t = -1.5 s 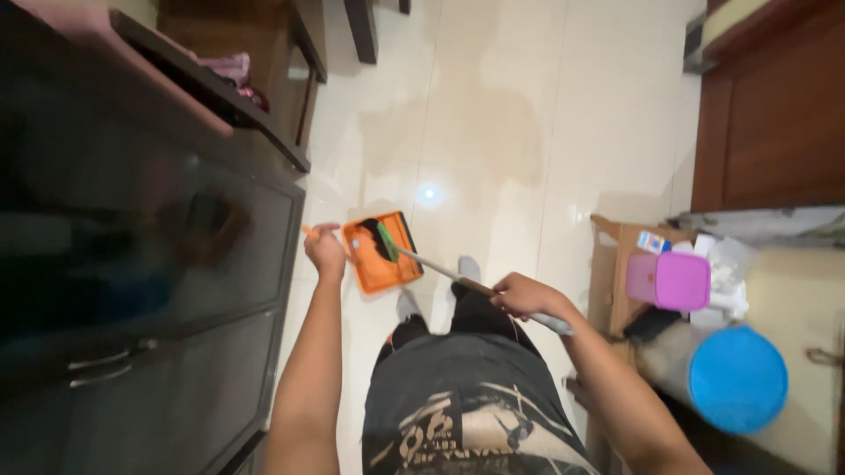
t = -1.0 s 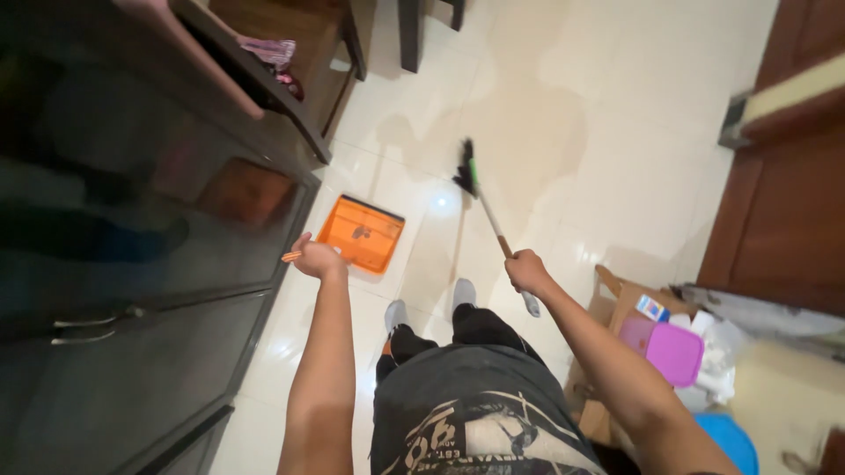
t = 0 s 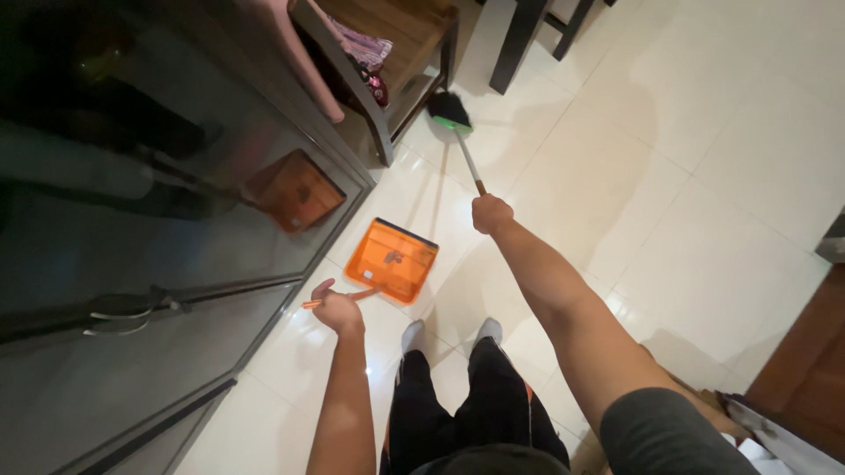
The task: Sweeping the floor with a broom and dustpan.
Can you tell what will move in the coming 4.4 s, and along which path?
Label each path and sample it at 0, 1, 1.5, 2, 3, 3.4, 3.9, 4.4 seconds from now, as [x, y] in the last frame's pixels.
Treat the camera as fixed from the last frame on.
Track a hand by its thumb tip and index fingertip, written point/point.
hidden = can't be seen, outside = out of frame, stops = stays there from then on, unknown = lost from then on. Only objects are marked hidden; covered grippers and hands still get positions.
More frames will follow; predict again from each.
orange long-handled dustpan: [391, 261] [378, 294] [337, 337] [336, 339] [338, 343] [340, 392] [334, 423] [318, 428]
broom with green head and black bristles: [469, 161] [470, 291] [503, 286] [423, 290] [458, 329] [495, 365] [490, 367] [419, 367]
left hand: [328, 291]/[332, 281] [325, 290]/[331, 283] [286, 313]/[295, 309] [271, 342]/[277, 333] [270, 344]/[278, 334] [271, 395]/[276, 383] [263, 444]/[268, 432] [238, 452]/[246, 443]
right hand: [482, 216]/[481, 210] [525, 370]/[516, 352] [522, 344]/[525, 334] [455, 343]/[457, 337] [496, 398]/[493, 383] [506, 413]/[511, 409] [501, 408]/[499, 407] [450, 412]/[451, 400]

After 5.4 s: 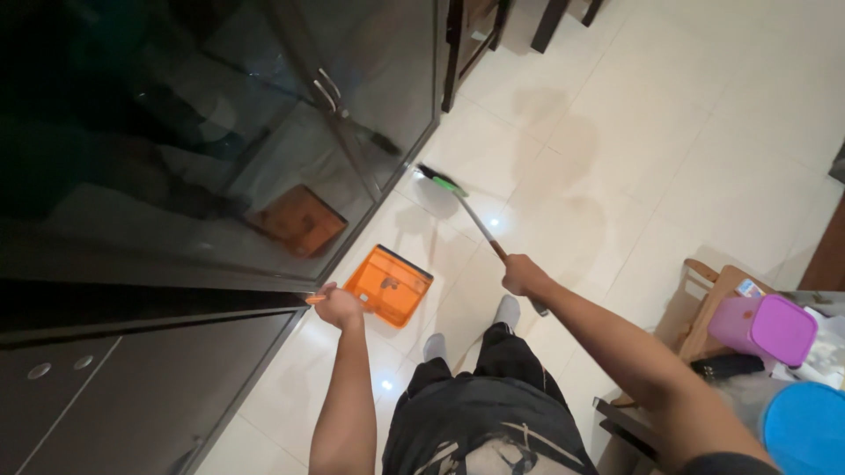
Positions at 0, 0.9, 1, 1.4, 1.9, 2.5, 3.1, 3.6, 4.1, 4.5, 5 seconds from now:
orange long-handled dustpan: [388, 286] [366, 290] [366, 293] [356, 312] [350, 328] [347, 364] [353, 395] [336, 404] [289, 440] [280, 446] [266, 446]
broom with green head and black bristles: [481, 227] [438, 213] [437, 219] [426, 294] [430, 331] [482, 298] [417, 441] [432, 405] [418, 377] [353, 461] [337, 449]
left hand: [333, 292]/[336, 284] [303, 354]/[309, 344] [302, 352]/[309, 342] [298, 341]/[303, 331] [290, 336]/[296, 329] [295, 367]/[303, 361] [299, 394]/[308, 388] [275, 404]/[281, 397] [231, 440]/[239, 431] [229, 439]/[236, 428] [207, 461]/[214, 451]
right hand: [508, 277]/[509, 270] [466, 270]/[469, 266] [471, 277]/[472, 273] [475, 346]/[476, 343] [483, 371]/[497, 377] [503, 346]/[506, 342] outside/[473, 468] [480, 466]/[479, 456] [438, 425]/[447, 425] outside outside

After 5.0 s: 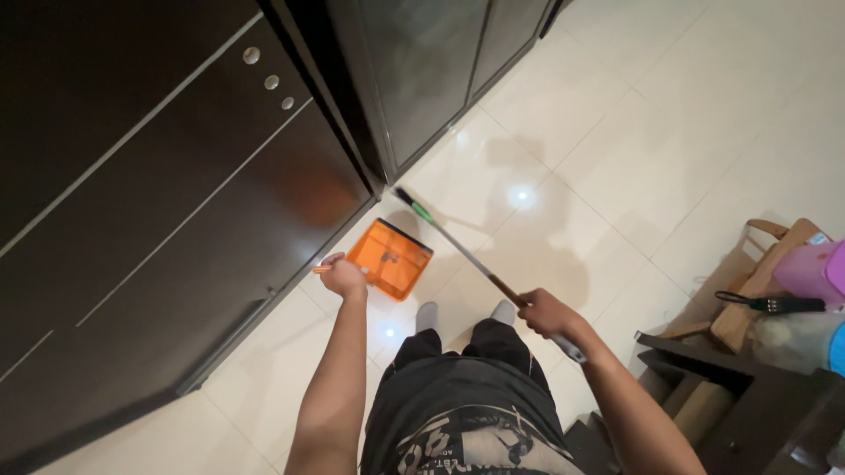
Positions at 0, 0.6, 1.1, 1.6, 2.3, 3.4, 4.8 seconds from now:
orange long-handled dustpan: [389, 260] [384, 257] [381, 255] [385, 258] [385, 263] [396, 252] [460, 153]
broom with green head and black bristles: [471, 259] [433, 241] [420, 225] [469, 259] [466, 238] [479, 260] [548, 108]
left hand: [338, 260]/[344, 254] [330, 268]/[336, 260] [329, 266]/[335, 261] [340, 255]/[345, 249] [339, 251]/[345, 245] [358, 234]/[361, 232] [420, 148]/[420, 146]
right hand: [519, 312]/[515, 308] [470, 290]/[467, 288] [446, 260]/[446, 262] [514, 288]/[516, 299] [476, 288]/[478, 289] [508, 308]/[506, 310] [543, 140]/[544, 150]

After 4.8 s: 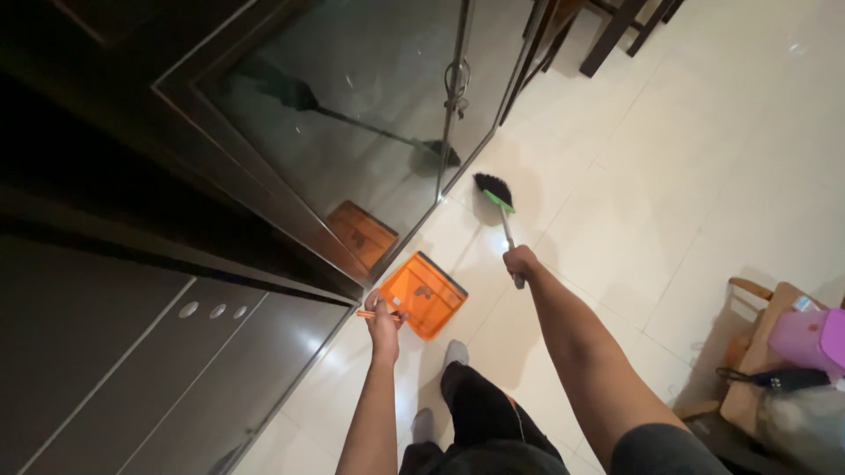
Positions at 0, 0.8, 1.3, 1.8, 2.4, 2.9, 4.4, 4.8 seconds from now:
orange long-handled dustpan: [421, 296] [402, 335] [369, 386] [363, 399] [360, 397] [356, 402] [382, 438] [394, 471]
broom with green head and black bristles: [507, 227] [460, 381] [486, 372] [461, 341] [436, 424] [475, 363] [515, 469] outside
left hand: [379, 298]/[380, 291] [366, 322]/[361, 308] [333, 363]/[318, 354] [316, 394]/[300, 381] [309, 390]/[298, 379] [305, 398]/[294, 386] [346, 442]/[349, 422] [359, 468]/[366, 456]
right hand: [507, 258]/[509, 268] [506, 418]/[504, 417] [524, 436]/[521, 426] [486, 391]/[489, 386] [492, 471]/[485, 460] [492, 419]/[495, 412] outside outside

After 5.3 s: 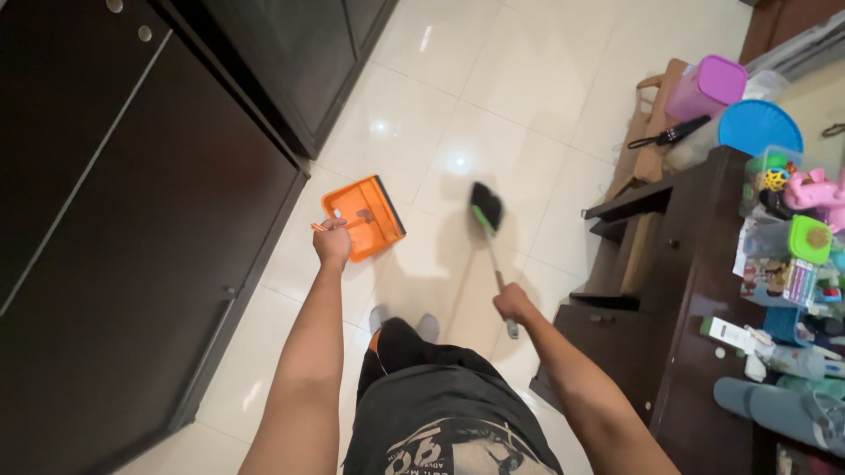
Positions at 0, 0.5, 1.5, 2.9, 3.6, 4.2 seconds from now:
orange long-handled dustpan: [363, 219] [365, 248] [426, 277] [492, 277] [488, 282] [484, 282]
broom with green head and black bristles: [494, 257] [415, 288] [530, 347] [596, 256] [536, 311] [562, 308]
left hand: [339, 229]/[346, 222] [335, 227]/[339, 225] [396, 258]/[406, 246] [460, 254]/[466, 258] [452, 262]/[453, 254] [448, 260]/[452, 253]
right hand: [500, 300]/[505, 307] [441, 330]/[437, 332] [508, 392]/[507, 392] [578, 275]/[573, 276] [558, 363]/[558, 361] [585, 364]/[581, 365]

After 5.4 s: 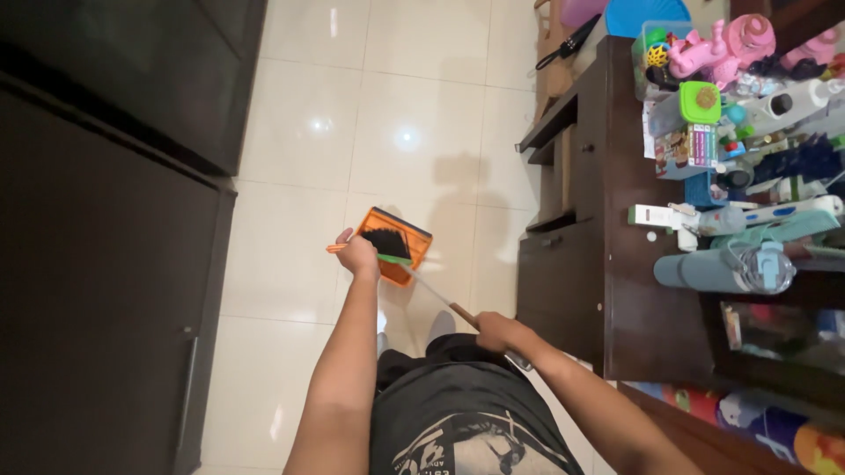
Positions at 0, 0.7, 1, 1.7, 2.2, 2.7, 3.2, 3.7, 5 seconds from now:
orange long-handled dustpan: [392, 247] [326, 284] [308, 307] [305, 311] [308, 305] [348, 262] [407, 251] [418, 247] [414, 250]
broom with green head and black bristles: [436, 293] [438, 253] [420, 247] [367, 346] [437, 298] [503, 276] [531, 255] [520, 234] [511, 226]
left hand: [356, 238]/[350, 227] [284, 282]/[282, 267] [263, 306]/[261, 289] [253, 310]/[253, 291] [260, 296]/[260, 278] [313, 257]/[315, 239] [364, 239]/[370, 227] [373, 227]/[379, 216] [369, 229]/[377, 219]
right hand: [482, 338]/[477, 329] [447, 309]/[446, 313] [434, 292]/[435, 299] [420, 379]/[421, 375] [457, 368]/[455, 365] [499, 326]/[499, 329] [528, 302]/[526, 301] [527, 272]/[532, 270] [518, 273]/[518, 275]

